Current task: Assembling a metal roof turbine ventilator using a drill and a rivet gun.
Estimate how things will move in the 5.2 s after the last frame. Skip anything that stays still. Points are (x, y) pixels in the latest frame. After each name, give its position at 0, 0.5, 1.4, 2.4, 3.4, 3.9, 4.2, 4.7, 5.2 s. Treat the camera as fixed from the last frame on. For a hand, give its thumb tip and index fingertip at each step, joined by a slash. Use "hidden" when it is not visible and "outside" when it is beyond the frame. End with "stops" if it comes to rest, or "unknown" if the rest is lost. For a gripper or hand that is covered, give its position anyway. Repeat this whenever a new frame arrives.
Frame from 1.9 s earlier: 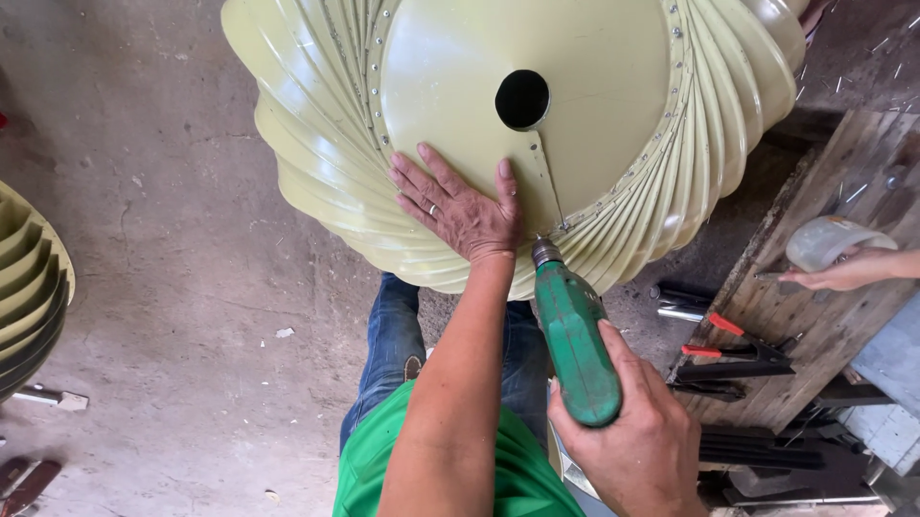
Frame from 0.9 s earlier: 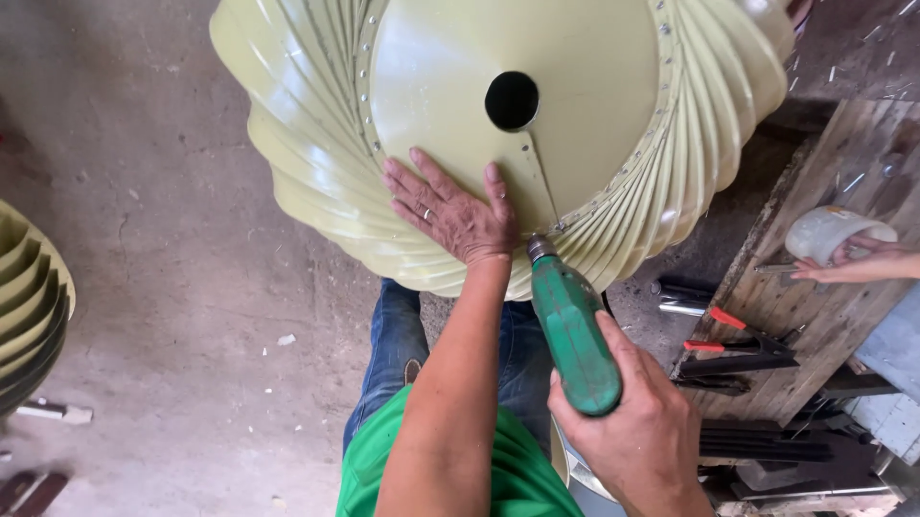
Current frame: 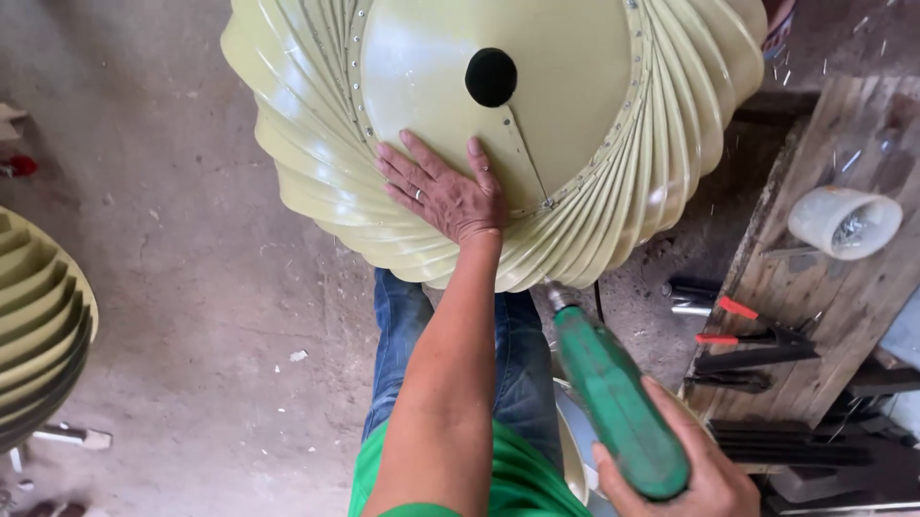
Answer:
green electric drill: (615, 395) (597, 474) (585, 397) (551, 467) (473, 412) (476, 406) (463, 407) (447, 408) (449, 412)
left hand: (476, 139)/(400, 130) (448, 151)/(400, 131) (402, 133)/(341, 168) (451, 300)/(483, 296) (438, 274)/(486, 277) (436, 275)/(484, 275) (434, 275)/(482, 275) (431, 275)/(480, 276) (427, 268)/(477, 274)
right hand: (604, 453)/(653, 381) outside/(625, 474) (561, 449)/(623, 395) (518, 499)/(570, 475) (427, 435)/(491, 435) (428, 424)/(498, 422) (413, 428)/(482, 424) (398, 430)/(465, 425) (401, 433)/(467, 429)

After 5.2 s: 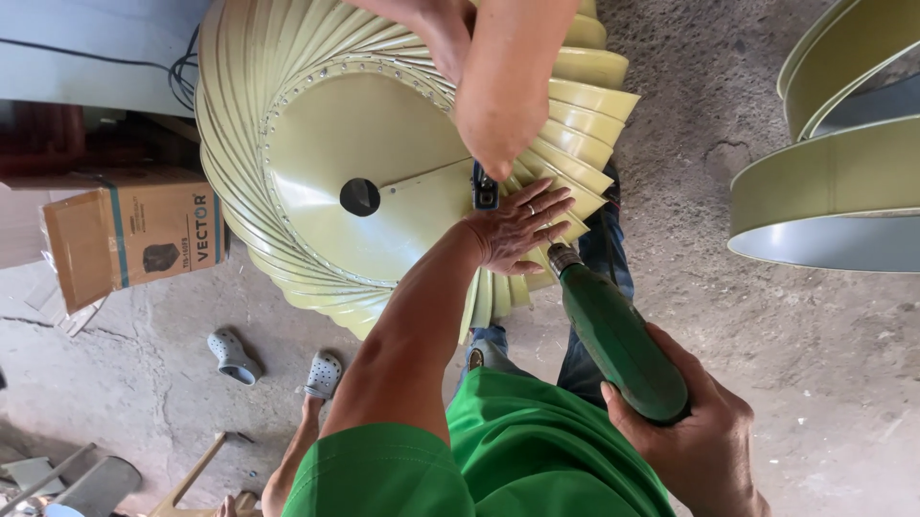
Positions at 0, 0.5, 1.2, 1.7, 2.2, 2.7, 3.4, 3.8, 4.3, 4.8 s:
green electric drill: (621, 337) (634, 338) (657, 334) (696, 340) (699, 405) (685, 398) (667, 381) (676, 381) (686, 377) (666, 360)
left hand: (540, 269)/(569, 220) (541, 271)/(569, 223) (540, 265)/(567, 220) (532, 262)/(541, 231) (537, 276)/(554, 243) (533, 289)/(547, 241) (529, 291)/(537, 261) (529, 287)/(542, 245) stops
right hand: (611, 390)/(650, 328) (623, 388)/(664, 326) (642, 384)/(688, 326) (676, 390)/(729, 342) (683, 443)/(728, 408) (668, 440)/(712, 397) (651, 425)/(695, 377) (660, 425)/(704, 379) (669, 422)/(716, 375) (652, 408)/(697, 355)

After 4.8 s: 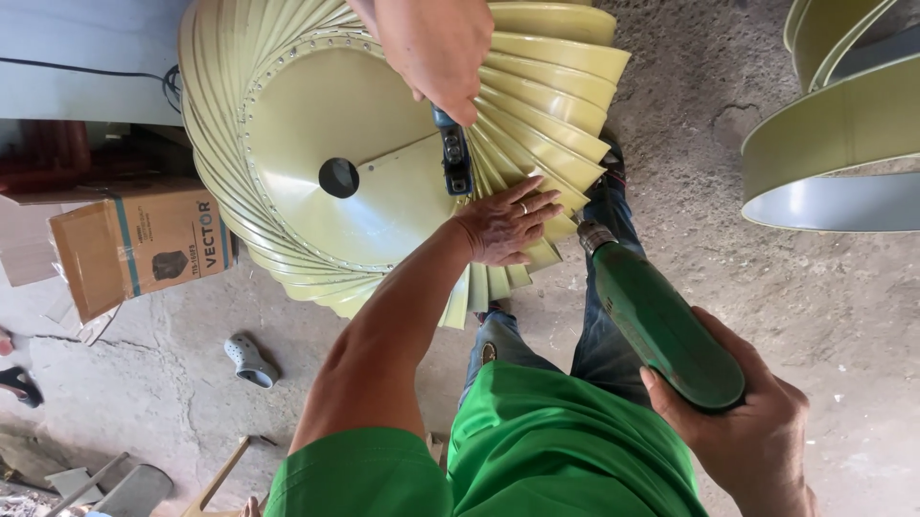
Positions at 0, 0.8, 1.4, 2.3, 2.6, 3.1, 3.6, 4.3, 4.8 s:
green electric drill: (663, 322) (688, 323) (725, 305) outside outside outside outside outside outside
left hand: (527, 261)/(537, 216) (527, 259)/(535, 215) (533, 258)/(528, 210) (541, 239)/(548, 249) (455, 222)/(444, 255) (438, 174)/(432, 217) stops
right hand: (650, 374)/(696, 313) (672, 373)/(720, 314) (716, 351)/(763, 300) outside outside (487, 12)/(519, 12) outside outside outside

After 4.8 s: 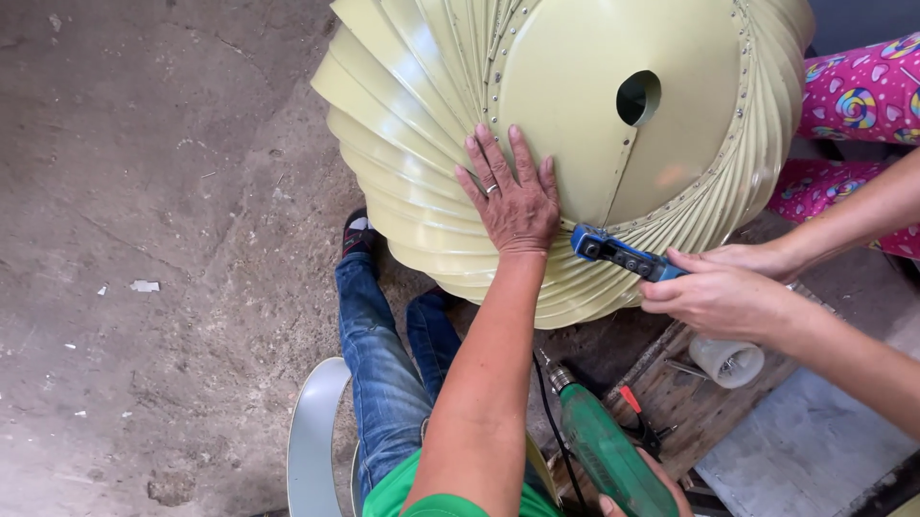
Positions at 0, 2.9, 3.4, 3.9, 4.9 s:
green electric drill: (609, 449) hidden (659, 514) (654, 505) (630, 491)
left hand: (548, 159)/(513, 126) (569, 157)/(532, 121) unknown

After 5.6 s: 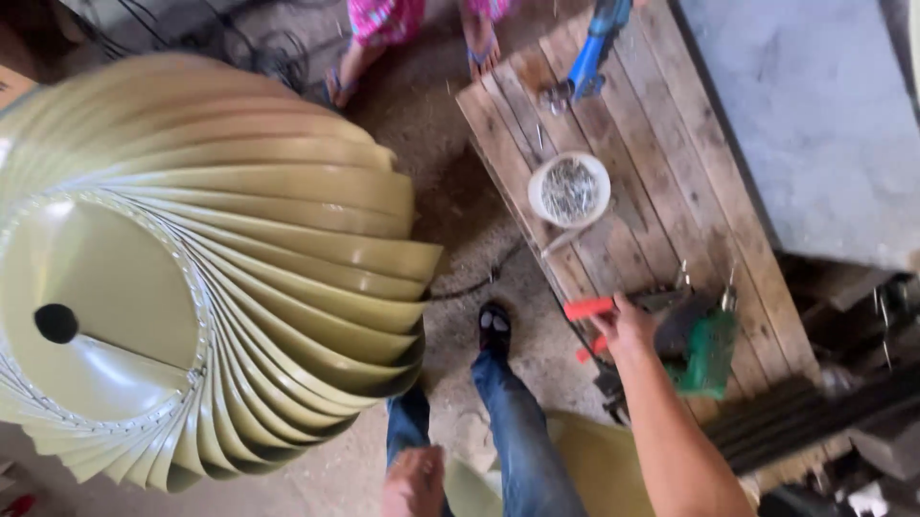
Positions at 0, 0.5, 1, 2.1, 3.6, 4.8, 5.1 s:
blue hand rivet gun: (592, 55) (592, 55) (529, 254) (351, 316) (321, 309) (348, 305) (339, 310)
right hand: (619, 294)/(614, 299) (587, 71)/(568, 38) (316, 372)/(281, 316) (177, 452)/(196, 438) (146, 461)/(164, 446) (161, 464)/(180, 411) (166, 468)/(153, 421)

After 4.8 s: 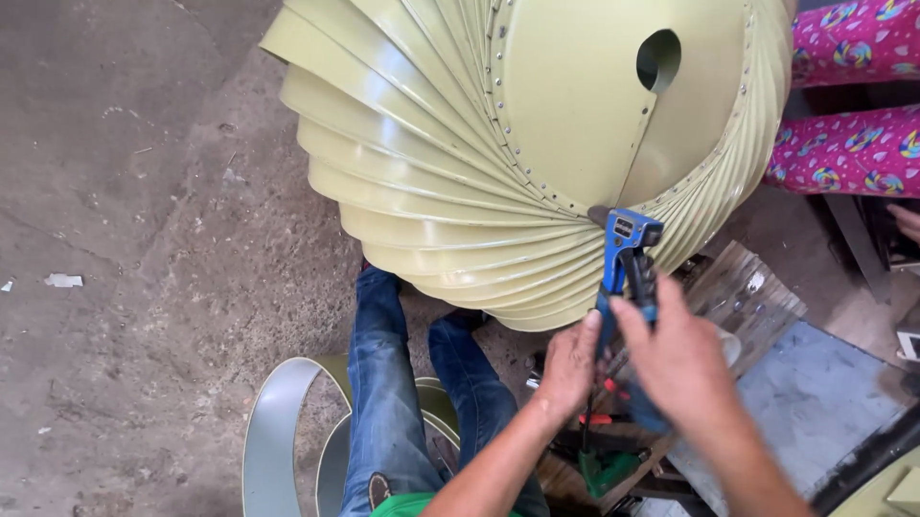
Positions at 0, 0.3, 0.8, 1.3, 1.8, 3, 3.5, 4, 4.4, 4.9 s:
blue hand rivet gun: (628, 280) (625, 276) (624, 280) (762, 497) (727, 439) (642, 304) (617, 290) (649, 299) (645, 295) (621, 275)
left hand: (586, 314)/(607, 339) (588, 319)/(620, 337) (587, 311)/(598, 332) outside/(704, 512) (746, 507)/(724, 492) (610, 324)/(588, 358) (582, 309)/(608, 354) (600, 325)/(600, 365) (601, 321)/(604, 362) (596, 306)/(599, 340)
right hand: (626, 300)/(651, 274) (604, 297)/(648, 263) (597, 307)/(637, 300) (722, 450)/(726, 427) (703, 410)/(701, 407) (644, 306)/(636, 315) (616, 292)/(633, 298) (650, 312)/(650, 322) (644, 305)/(647, 320) (614, 281)/(626, 290)

